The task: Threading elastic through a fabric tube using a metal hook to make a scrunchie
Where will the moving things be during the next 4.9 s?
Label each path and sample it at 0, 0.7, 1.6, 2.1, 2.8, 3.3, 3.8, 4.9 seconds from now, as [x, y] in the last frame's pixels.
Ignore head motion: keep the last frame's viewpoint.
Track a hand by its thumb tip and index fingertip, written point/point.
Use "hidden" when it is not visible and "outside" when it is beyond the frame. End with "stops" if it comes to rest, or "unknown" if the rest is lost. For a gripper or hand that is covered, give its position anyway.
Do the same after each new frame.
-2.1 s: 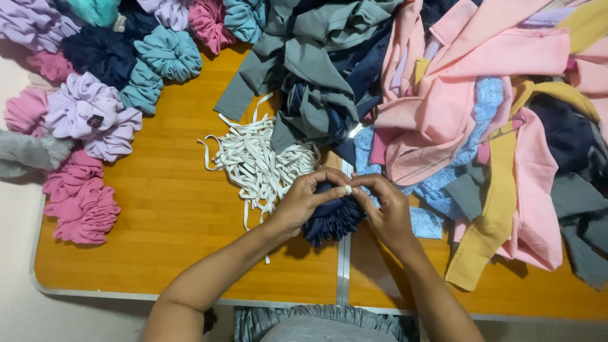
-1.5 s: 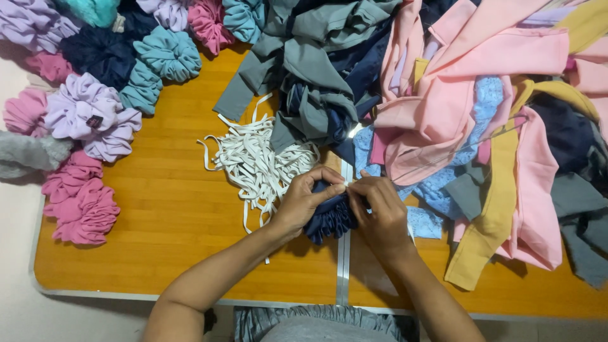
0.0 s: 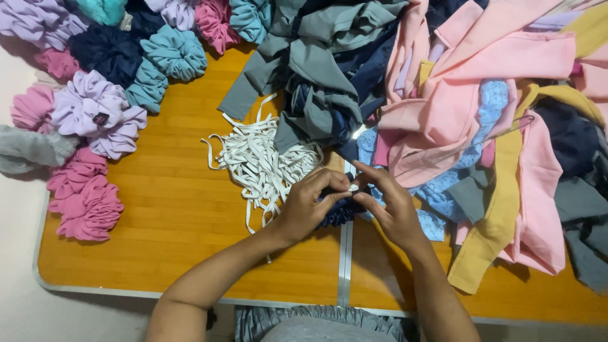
navy satin scrunchie: [338, 208] [337, 209] [337, 195] [339, 178] [341, 179] [342, 173] [339, 183] [344, 194]
long metal wire hook: [450, 158] [450, 158] [476, 167] [466, 215] [475, 245] [471, 246] stops
white elastic band: [352, 188] [353, 191] [341, 176] [357, 167] hidden hidden hidden hidden
left hand: [353, 192]/[346, 190] [354, 193]/[348, 189] [337, 169]/[336, 143] [307, 160]/[306, 155] [304, 159]/[300, 158] [309, 168]/[308, 157] [306, 161]/[305, 166] [311, 187]/[319, 183]
right hand: [357, 192]/[358, 162] [361, 191]/[357, 186] [376, 184]/[370, 180] [385, 193]/[385, 193] [388, 206]/[383, 201] [390, 202]/[385, 198] [387, 213]/[384, 207] [393, 214]/[382, 212]

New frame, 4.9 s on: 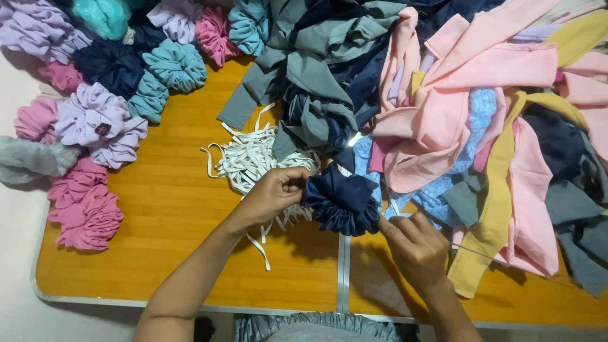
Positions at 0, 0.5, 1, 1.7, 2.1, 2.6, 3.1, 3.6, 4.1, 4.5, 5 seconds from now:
navy satin scrunchie: [342, 200] [355, 181] [331, 183] [332, 179] [345, 183] [336, 181] [357, 209] [367, 199] [366, 208] [366, 196] [364, 210]
long metal wire hook: [465, 251] [479, 253] [469, 256] [461, 260] [460, 258] [459, 250] [444, 243] [461, 242] [440, 247] [438, 244] [437, 252]
left hand: [310, 194]/[317, 190] [279, 149]/[284, 151] [290, 151]/[291, 160] [311, 170]/[304, 162] [325, 192]/[322, 169] [309, 167]/[312, 159] [325, 216]/[337, 204] [303, 201]/[330, 194] [336, 206]/[342, 195] [308, 203]/[330, 185] [331, 203]/[330, 179]
right hand: [390, 219]/[379, 217] [404, 217]/[400, 210] [393, 223]/[381, 213] [381, 220]/[372, 212] [385, 217]/[376, 213] [401, 212]/[376, 202] [403, 229]/[392, 222] [424, 231]/[413, 217] [409, 234]/[399, 224] [410, 233]/[403, 223] [410, 239]/[400, 226]

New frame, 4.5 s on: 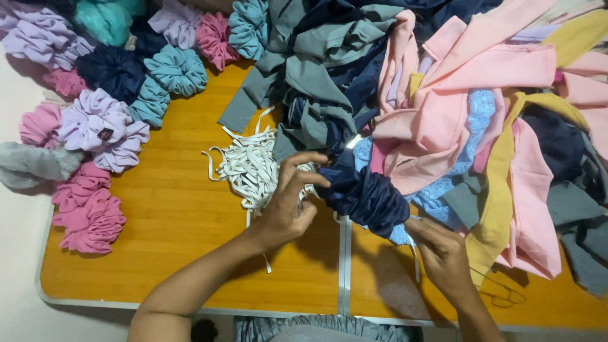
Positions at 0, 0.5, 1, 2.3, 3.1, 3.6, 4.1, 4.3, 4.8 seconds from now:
navy satin scrunchie: [364, 197] [363, 211] [369, 200] [365, 196] [375, 196] [375, 196] [370, 209] [372, 202] [387, 213]
long metal wire hook: [437, 244] [437, 252] [424, 246] [425, 249] [430, 251] [439, 254] [438, 260] [440, 255] [456, 246]
left hand: [306, 204]/[327, 187] [329, 204]/[328, 180] [343, 200]/[325, 204] [347, 191]/[334, 181] [343, 199]/[369, 164] [327, 191]/[355, 183] [346, 199]/[327, 196] [350, 191]/[343, 173] [353, 211]/[346, 202]
right hand: [410, 234]/[402, 224] [410, 239]/[399, 226] [405, 233]/[400, 233] [402, 233]/[396, 225] [413, 237]/[396, 217] [418, 237]/[410, 223] [410, 244]/[400, 234] [418, 242]/[395, 224] [417, 231]/[414, 234]

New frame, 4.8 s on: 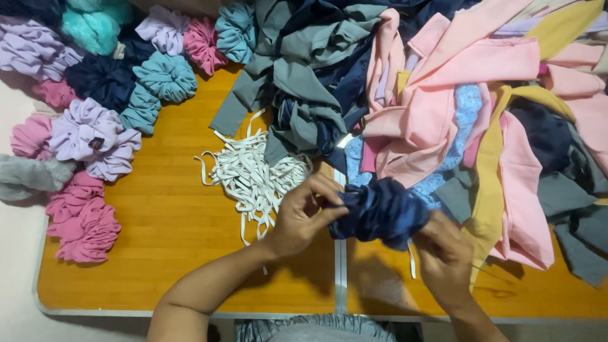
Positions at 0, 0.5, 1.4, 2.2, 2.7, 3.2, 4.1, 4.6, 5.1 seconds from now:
navy satin scrunchie: [378, 212] [378, 206] [375, 210] [372, 197] [364, 191] [368, 190] [324, 174] [319, 171] [319, 168]
long metal wire hook: [447, 242] [451, 249] [442, 243] [437, 231] [441, 236] [442, 237] [495, 259] [582, 262] [516, 245]
left hand: [343, 212]/[336, 203] [354, 212]/[342, 204] [324, 225]/[359, 201] [356, 203]/[351, 174] [349, 211]/[327, 172] [337, 191]/[356, 176] [292, 168]/[294, 162] [291, 163]/[292, 154] [294, 161]/[293, 152]
right hand: [408, 228]/[406, 232] [409, 226]/[403, 222] [407, 224]/[402, 228] [394, 202]/[389, 195] [395, 203]/[382, 199] [397, 208]/[386, 199] [427, 209]/[416, 188] [558, 240]/[553, 219] unknown

